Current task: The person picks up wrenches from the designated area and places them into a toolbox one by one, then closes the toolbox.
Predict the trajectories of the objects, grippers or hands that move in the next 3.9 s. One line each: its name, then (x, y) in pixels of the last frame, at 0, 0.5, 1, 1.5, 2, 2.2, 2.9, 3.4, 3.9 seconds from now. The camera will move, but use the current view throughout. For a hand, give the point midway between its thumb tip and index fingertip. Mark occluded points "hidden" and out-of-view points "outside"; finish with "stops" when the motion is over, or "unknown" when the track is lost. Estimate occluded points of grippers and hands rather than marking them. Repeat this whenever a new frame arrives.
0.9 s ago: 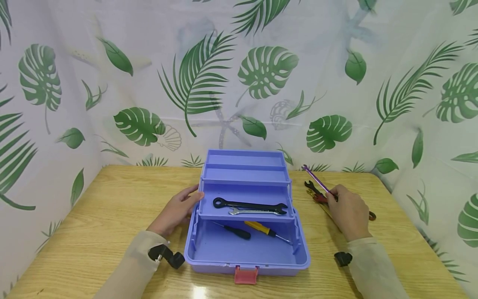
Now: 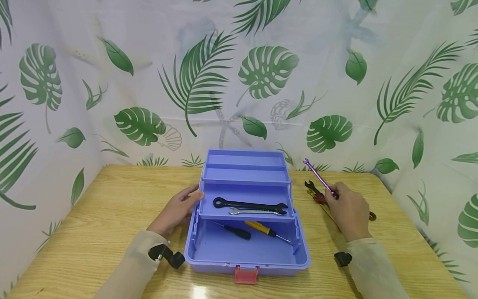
shiny purple wrench: (320, 179) (319, 176) (320, 172) (309, 175) (303, 176) (300, 180) (280, 191) (268, 198) (258, 200)
right hand: (328, 187) (327, 185) (328, 182) (319, 183) (316, 184) (312, 185) (298, 191) (285, 196) (276, 199)

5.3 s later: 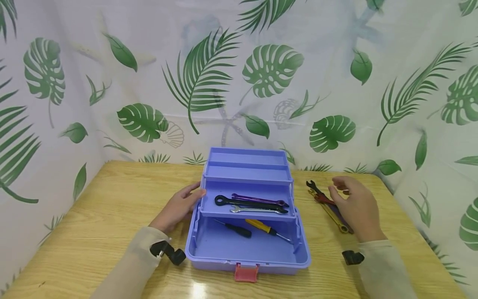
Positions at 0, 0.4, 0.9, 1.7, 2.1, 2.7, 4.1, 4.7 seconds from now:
red wrench: (330, 202) (330, 202) (330, 202) (345, 209) (343, 207) (341, 204) (331, 196) (324, 183)
right hand: (330, 181) (336, 190) (354, 198) (366, 215) (359, 212) (354, 209) (335, 199) (333, 189)

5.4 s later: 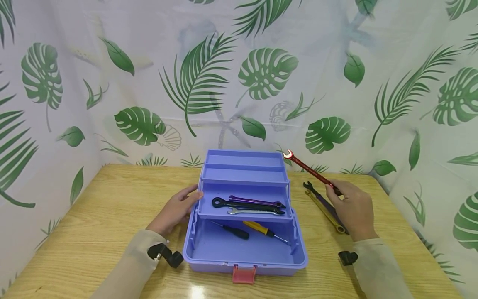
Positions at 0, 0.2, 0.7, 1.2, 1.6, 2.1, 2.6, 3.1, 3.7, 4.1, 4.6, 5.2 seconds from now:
red wrench: (314, 173) (312, 172) (304, 174) (295, 179) (290, 183) (284, 187) (275, 192) (260, 203) (250, 207) (248, 211) stops
right hand: (328, 181) (327, 181) (322, 182) (314, 186) (309, 187) (306, 190) (297, 194) (282, 200) (272, 204) (278, 200) (328, 184) (331, 211)

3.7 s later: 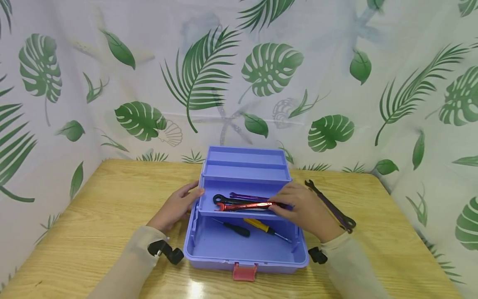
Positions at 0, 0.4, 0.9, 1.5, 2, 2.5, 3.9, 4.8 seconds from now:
right hand: (274, 202) (280, 198) (331, 183) (333, 210) (333, 213) (336, 213) (336, 212) (337, 216)

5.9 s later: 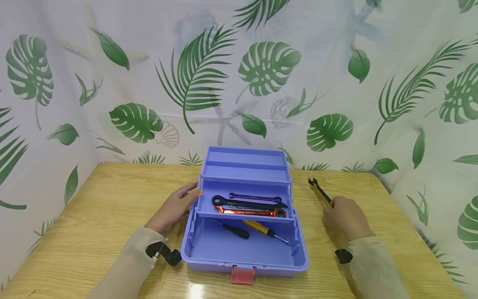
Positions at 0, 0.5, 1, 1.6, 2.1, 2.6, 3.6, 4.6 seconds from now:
gold wrench: (324, 205) (322, 203) (321, 206) (323, 201) (320, 188) (318, 172) (294, 178) (285, 186)
right hand: (329, 208) (329, 209) (328, 213) (328, 204) (327, 191) (327, 178) (312, 183) (301, 188)

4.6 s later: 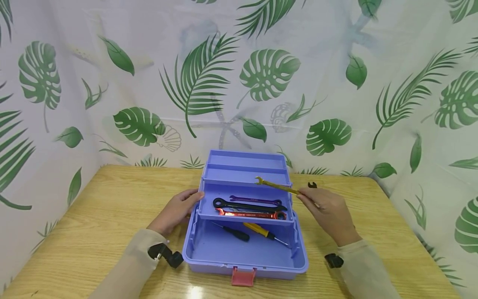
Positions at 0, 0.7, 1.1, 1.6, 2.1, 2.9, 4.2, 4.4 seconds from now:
gold wrench: (285, 189) (279, 193) (277, 194) (267, 198) (253, 207) (248, 210) stops
right hand: (301, 191) (296, 194) (293, 194) (284, 197) (272, 204) (320, 189) (343, 219) (343, 218)

